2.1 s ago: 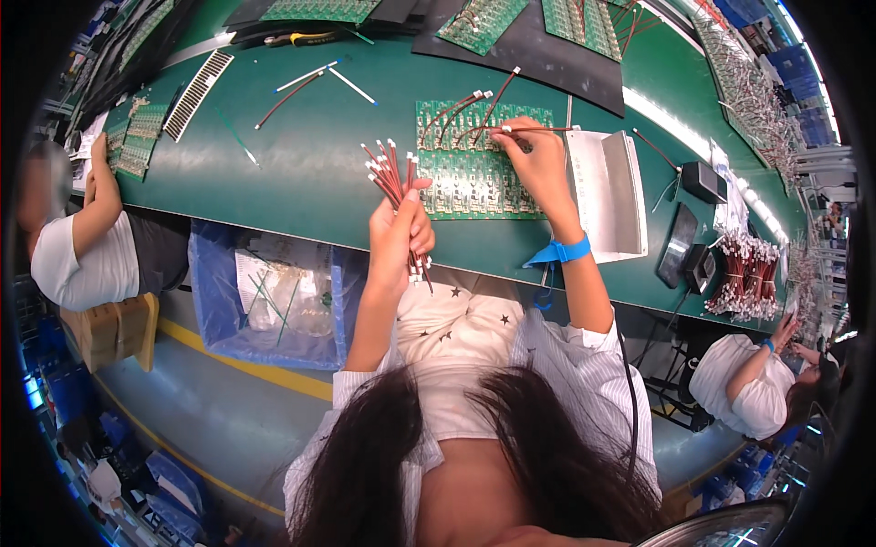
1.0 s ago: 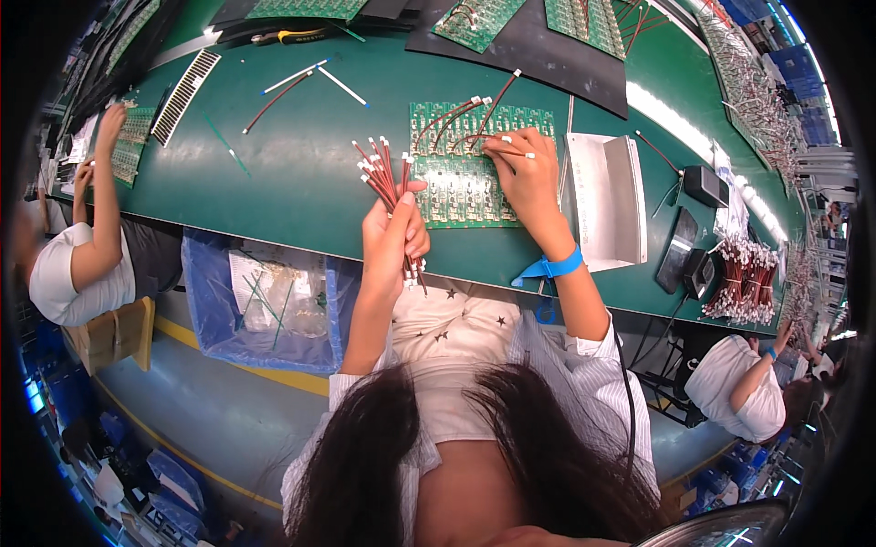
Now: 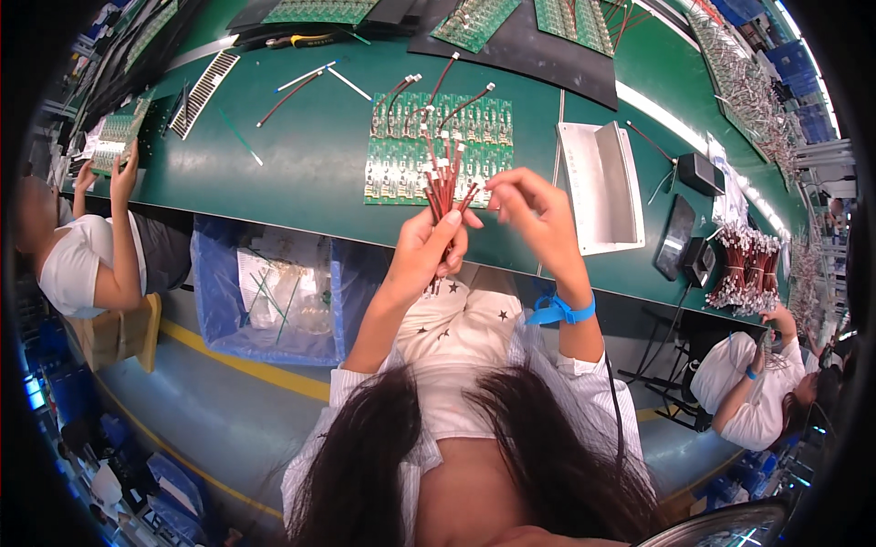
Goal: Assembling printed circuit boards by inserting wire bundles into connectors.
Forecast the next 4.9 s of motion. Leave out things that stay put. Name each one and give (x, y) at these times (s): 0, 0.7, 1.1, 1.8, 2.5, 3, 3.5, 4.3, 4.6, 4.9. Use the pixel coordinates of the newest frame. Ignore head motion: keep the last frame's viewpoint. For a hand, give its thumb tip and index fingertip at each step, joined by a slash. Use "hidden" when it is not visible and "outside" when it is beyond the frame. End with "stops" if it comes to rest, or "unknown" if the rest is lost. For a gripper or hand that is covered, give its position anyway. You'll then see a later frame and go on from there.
bundle of red and black wires: (443, 211) (452, 211) (423, 198) (423, 204) (432, 217) (414, 210) (390, 197) (409, 153) (359, 171) (339, 185)
red and black wire with white connectors: (467, 201) (511, 190) (509, 213) (505, 215) (521, 201) (516, 199) (490, 214) (477, 242) (491, 160) (499, 111)
left hand: (451, 211)/(473, 223) (460, 208)/(478, 225) (435, 191)/(451, 196) (439, 206)/(445, 222) (465, 220)/(473, 226) (444, 203)/(455, 210) (425, 188)/(437, 184) (440, 144)/(454, 146) (382, 155)/(403, 157) (360, 171)/(376, 164)
right hand: (501, 189)/(501, 181) (554, 169)/(545, 164) (572, 219)/(562, 211) (571, 208)/(555, 208) (591, 196)/(572, 194) (588, 202)/(572, 209) (551, 233)/(544, 227) (478, 288)/(480, 282) (496, 175)/(497, 170) (468, 137)/(469, 133)

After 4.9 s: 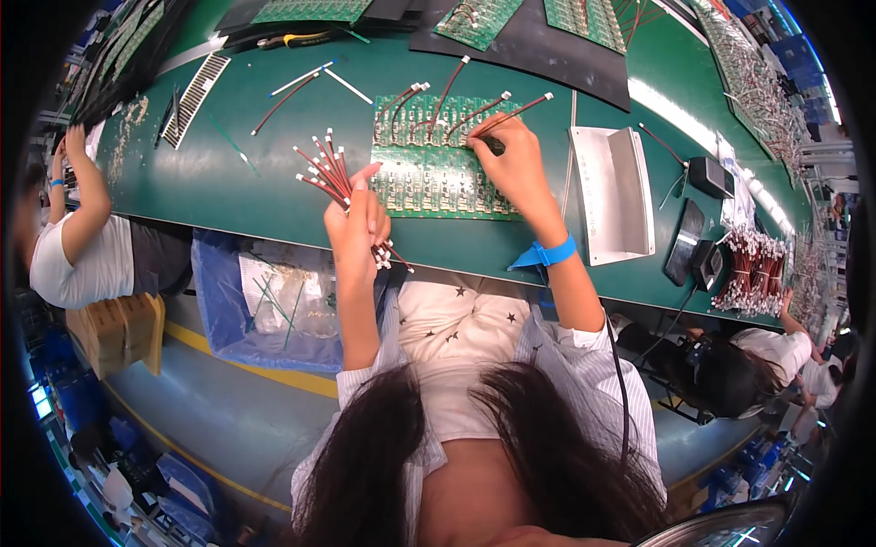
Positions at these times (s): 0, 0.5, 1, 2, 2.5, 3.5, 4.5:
bundle of red and black wires: (344, 196) (349, 195) (404, 217) (415, 208) (463, 229) (402, 210) (394, 162)
red and black wire with white connectors: hidden hidden hidden (489, 256) (562, 256) (498, 233) (495, 252)
left hand: (364, 180)/(381, 172) (367, 183)/(373, 168) (424, 222)/(439, 224) (417, 198)/(446, 220) (486, 242)/(484, 227) (425, 194)/(439, 186) (421, 156)/(440, 149)
right hand: (476, 141)/(478, 136) (475, 145)/(474, 141) (468, 193)/(472, 188) (538, 271)/(528, 265) (630, 250)/(618, 243) (549, 256)/(541, 249) (491, 273)/(488, 270)

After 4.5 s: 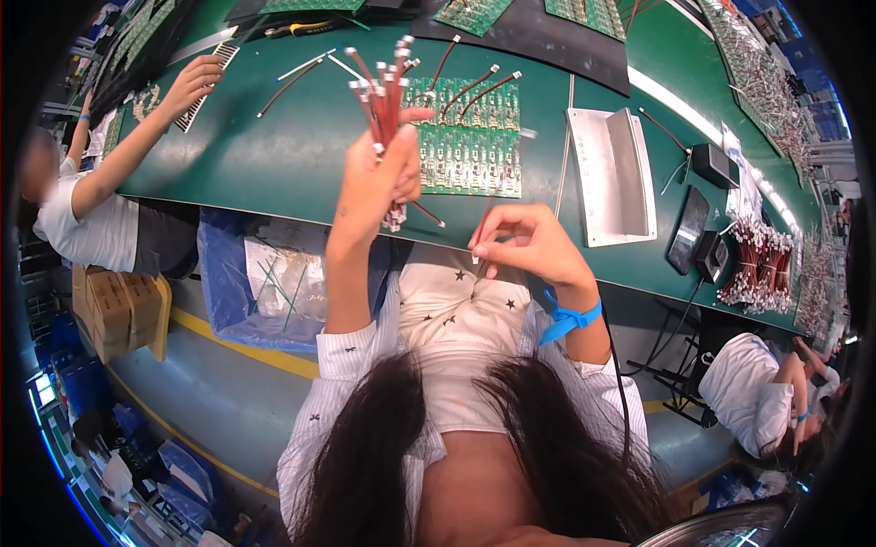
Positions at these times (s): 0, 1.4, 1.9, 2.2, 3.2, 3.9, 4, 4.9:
bundle of red and black wires: (386, 137) (359, 192) (448, 212) (459, 208) (413, 190) (399, 180) (393, 171) (318, 201)
red and black wire with white connectors: (483, 222) (512, 94) (504, 87) stops
red and black wire with white connectors: hidden hidden (479, 216) (505, 204) (489, 201) (456, 214) (471, 219) (536, 99)
left hand: (412, 130)/(433, 125) (380, 184)/(395, 165) (465, 217)/(468, 230) (472, 211)/(477, 221) (424, 178)/(452, 173) (420, 168)/(442, 164) (412, 163)/(431, 150) (328, 186)/(347, 190)
right hand: (483, 249)/(481, 246) (497, 125)/(497, 121) (492, 195)/(500, 214) (540, 168)/(537, 190) (548, 216)/(541, 223) (484, 255)/(494, 254) (487, 246)/(495, 246) (503, 125)/(505, 124)

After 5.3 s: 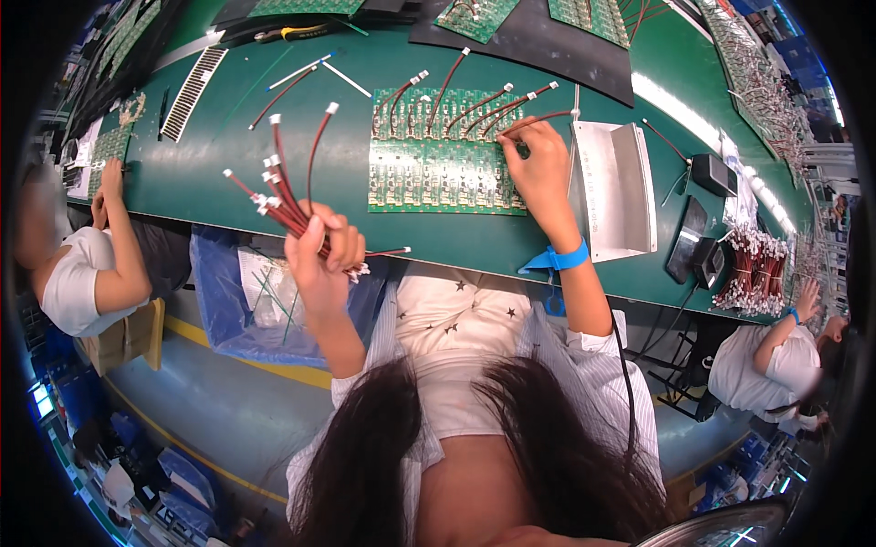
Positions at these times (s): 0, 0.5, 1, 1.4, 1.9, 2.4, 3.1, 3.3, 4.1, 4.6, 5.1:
bundle of red and black wires: (304, 226) (396, 230) (392, 221) (435, 265) (407, 223) (383, 213) (384, 206) (321, 210) (345, 192) (343, 190) hidden
red and black wire with white connectors: hidden (448, 183) (479, 230) (535, 246) (499, 239) (466, 238) (453, 230) (484, 202) (570, 127) (564, 124) (542, 138)
left hand: (310, 222)/(331, 228) (411, 228)/(429, 240) (409, 216)/(437, 212) (449, 274)/(472, 286) (423, 213)/(458, 222) (405, 203)/(433, 195) (415, 194)/(431, 185) (350, 195)/(364, 164) (364, 187)/(368, 162) (363, 185)/(367, 162) unknown
right hand: (504, 140)/(508, 139) (511, 162)/(506, 162) (555, 228)/(544, 226) (616, 206)/(595, 212) (580, 238)/(569, 236) (518, 250)/(510, 242) (485, 269)/(486, 267) (528, 223)/(530, 219) (529, 136)/(530, 134) (524, 140)/(525, 135) (521, 144)/(524, 140)

